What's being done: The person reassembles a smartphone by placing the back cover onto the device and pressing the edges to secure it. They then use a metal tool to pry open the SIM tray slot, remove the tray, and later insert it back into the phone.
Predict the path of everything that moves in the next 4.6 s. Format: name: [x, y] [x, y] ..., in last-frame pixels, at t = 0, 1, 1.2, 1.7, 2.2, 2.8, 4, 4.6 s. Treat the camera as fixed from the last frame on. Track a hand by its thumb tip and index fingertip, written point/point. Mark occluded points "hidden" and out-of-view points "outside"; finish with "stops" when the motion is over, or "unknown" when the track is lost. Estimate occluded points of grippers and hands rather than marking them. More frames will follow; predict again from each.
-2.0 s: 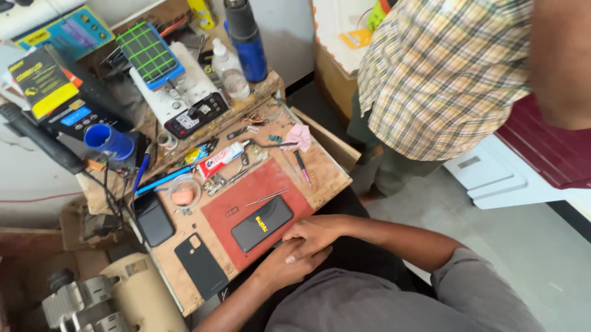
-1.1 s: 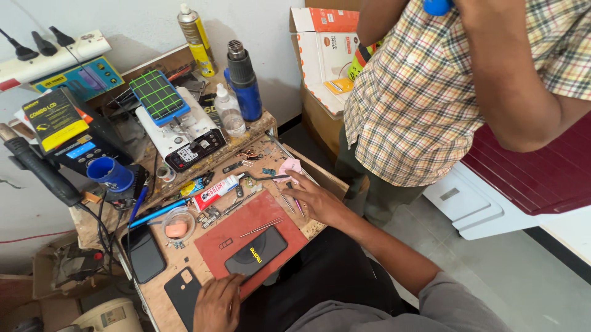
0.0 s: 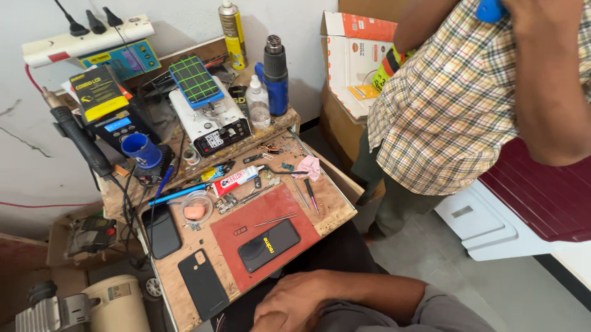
small SIM tray: [240, 231] [240, 231] [240, 231] [240, 231] [240, 231] [240, 231] [240, 231] [253, 200]
flat metal pry tool: [275, 219] [275, 219] [275, 219] [275, 219] [275, 219] [275, 219] [290, 198] [285, 199]
left hand: [295, 290]/[303, 282] [300, 263]/[304, 241] [298, 265]/[295, 248] [295, 254]/[289, 228] [262, 264]/[240, 241] [280, 259]/[257, 234] [286, 259]/[267, 234] [278, 257]/[262, 229]
right hand: outside/[261, 320] [360, 180]/[330, 192] [339, 190]/[310, 199] [321, 194]/[290, 201] [288, 253]/[278, 225] [292, 236]/[291, 209] [262, 222]/[258, 215] [265, 205]/[262, 198]

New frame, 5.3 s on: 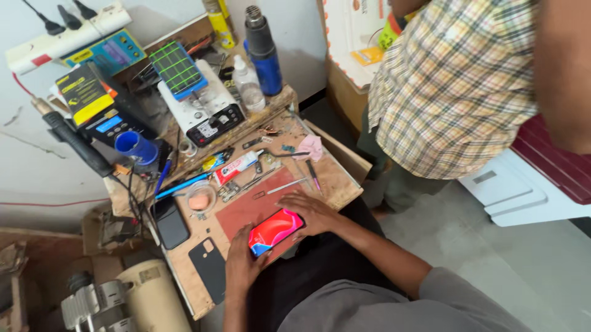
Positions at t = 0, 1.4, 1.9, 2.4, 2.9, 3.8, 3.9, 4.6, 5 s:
realme smartphone: [275, 231] [237, 228] [228, 232] [228, 233] [228, 233] [228, 234] [228, 234] [230, 233] [233, 232]
left hand: [270, 251]/[249, 221] [227, 232]/[241, 219] [218, 236]/[233, 221] [213, 237]/[231, 220] [209, 240]/[230, 220] [221, 236]/[233, 220] [231, 234]/[234, 222] [229, 234]/[234, 225] [221, 239]/[237, 225]
right hand: [294, 239]/[279, 202] [252, 231]/[253, 202] [250, 240]/[245, 205] [251, 240]/[245, 205] [250, 240]/[243, 207] [252, 241]/[243, 207] [252, 241]/[243, 208] [249, 242]/[242, 209] [244, 228]/[242, 204]

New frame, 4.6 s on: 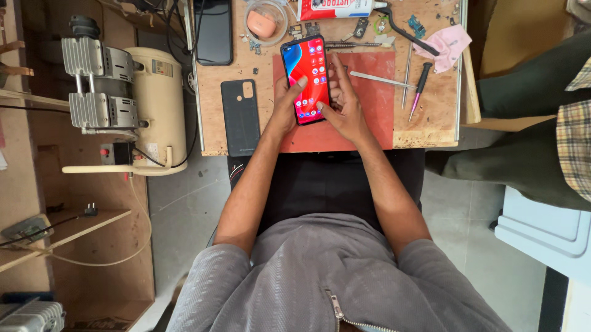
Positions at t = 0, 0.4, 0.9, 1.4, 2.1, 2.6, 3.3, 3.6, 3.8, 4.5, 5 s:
realme smartphone: [307, 79] [312, 81] [314, 82] [308, 80] [306, 79] [318, 91] [333, 129] [330, 127] [326, 128] stops
small SIM tray: hidden hidden hidden hidden [328, 70] [328, 70] [328, 70] [328, 70] [328, 70] [356, 82] [350, 91]
left hand: [303, 78]/[313, 70] [294, 79]/[318, 73] [296, 82]/[319, 77] [286, 74]/[314, 67] [283, 70]/[315, 58] [303, 70]/[330, 77] [351, 142]/[337, 121] [347, 134]/[340, 111] [336, 108]/[323, 98] [350, 83]/[350, 76] [255, 110]/[227, 98]
right hand: [319, 104]/[338, 57] [324, 83]/[340, 48] [322, 84]/[339, 45] [358, 81]/[361, 66] [358, 81]/[360, 85] [379, 78]/[373, 86] [410, 77]/[385, 72] [413, 76]/[385, 75] [409, 76]/[382, 77] [360, 84]/[365, 72] [359, 84]/[365, 79]

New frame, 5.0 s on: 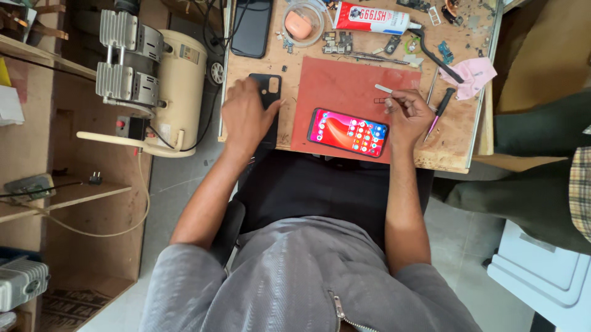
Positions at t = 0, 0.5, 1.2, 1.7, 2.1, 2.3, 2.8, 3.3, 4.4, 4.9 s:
left hand: [285, 102]/[261, 86] [275, 103]/[248, 80] [334, 138]/[337, 108] [335, 157]/[345, 114] [334, 148]/[336, 105] [335, 148]/[336, 104] [350, 119]/[346, 59] [348, 106]/[346, 58] [343, 96]/[345, 93] [347, 98]/[347, 97]
right hand: [389, 97]/[395, 93] [378, 102]/[382, 98] [377, 101]/[379, 98] [375, 100]/[377, 98] [385, 98]/[389, 89] [385, 98]/[387, 90] [373, 109]/[403, 78] [382, 106]/[416, 75] [390, 92]/[389, 90] [417, 78]/[418, 78]

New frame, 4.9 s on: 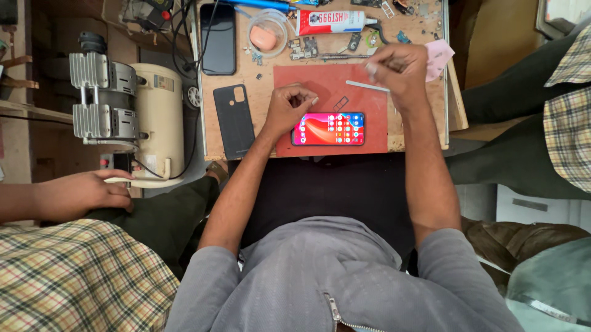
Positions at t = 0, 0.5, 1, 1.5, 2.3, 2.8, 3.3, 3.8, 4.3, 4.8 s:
realme smartphone: [328, 129] [328, 129] [328, 129] [325, 127] [315, 102] [314, 110] [311, 109] [305, 110] stops
left hand: [315, 98]/[315, 97] [315, 99]/[315, 98] [314, 101]/[314, 99] [333, 133]/[336, 88] [325, 105]/[314, 87] [323, 106]/[314, 94] [327, 107]/[313, 98] [319, 105]/[306, 96] [319, 105]/[306, 98] [318, 106]/[302, 88]
right hand: [372, 65]/[373, 65] [375, 65]/[374, 66] [345, 95]/[344, 90] [423, 95]/[413, 44] [338, 137]/[335, 126] [351, 119]/[352, 119] [334, 120]/[335, 116] [378, 116]/[382, 118] [360, 118]/[361, 117] [343, 116]/[344, 113]

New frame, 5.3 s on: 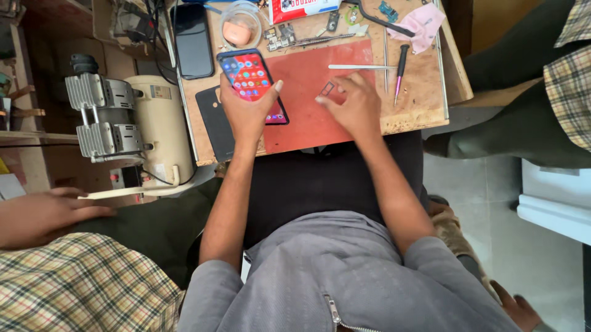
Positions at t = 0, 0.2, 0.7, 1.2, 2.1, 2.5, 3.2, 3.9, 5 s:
realme smartphone: [252, 87] [270, 81] [311, 114] [320, 115] [318, 104] [308, 49] [321, 50] stops
small SIM tray: [327, 89] [327, 90] [360, 82] [330, 77] [325, 78] hidden hidden hidden hidden
left hand: [279, 83]/[249, 70] [294, 91]/[259, 64] [311, 134]/[321, 93] [316, 138]/[316, 94] [319, 119]/[303, 83] [314, 68]/[304, 52] [301, 69]/[309, 47] [298, 71]/[308, 47] [293, 66]/[307, 44]
right hand: [324, 96]/[335, 81] [322, 102]/[332, 87] [362, 78]/[366, 70] [329, 75]/[326, 69] [408, 62]/[387, 50] [346, 78]/[336, 51] [318, 78]/[328, 44] [315, 87]/[327, 43] [338, 67]/[325, 43]

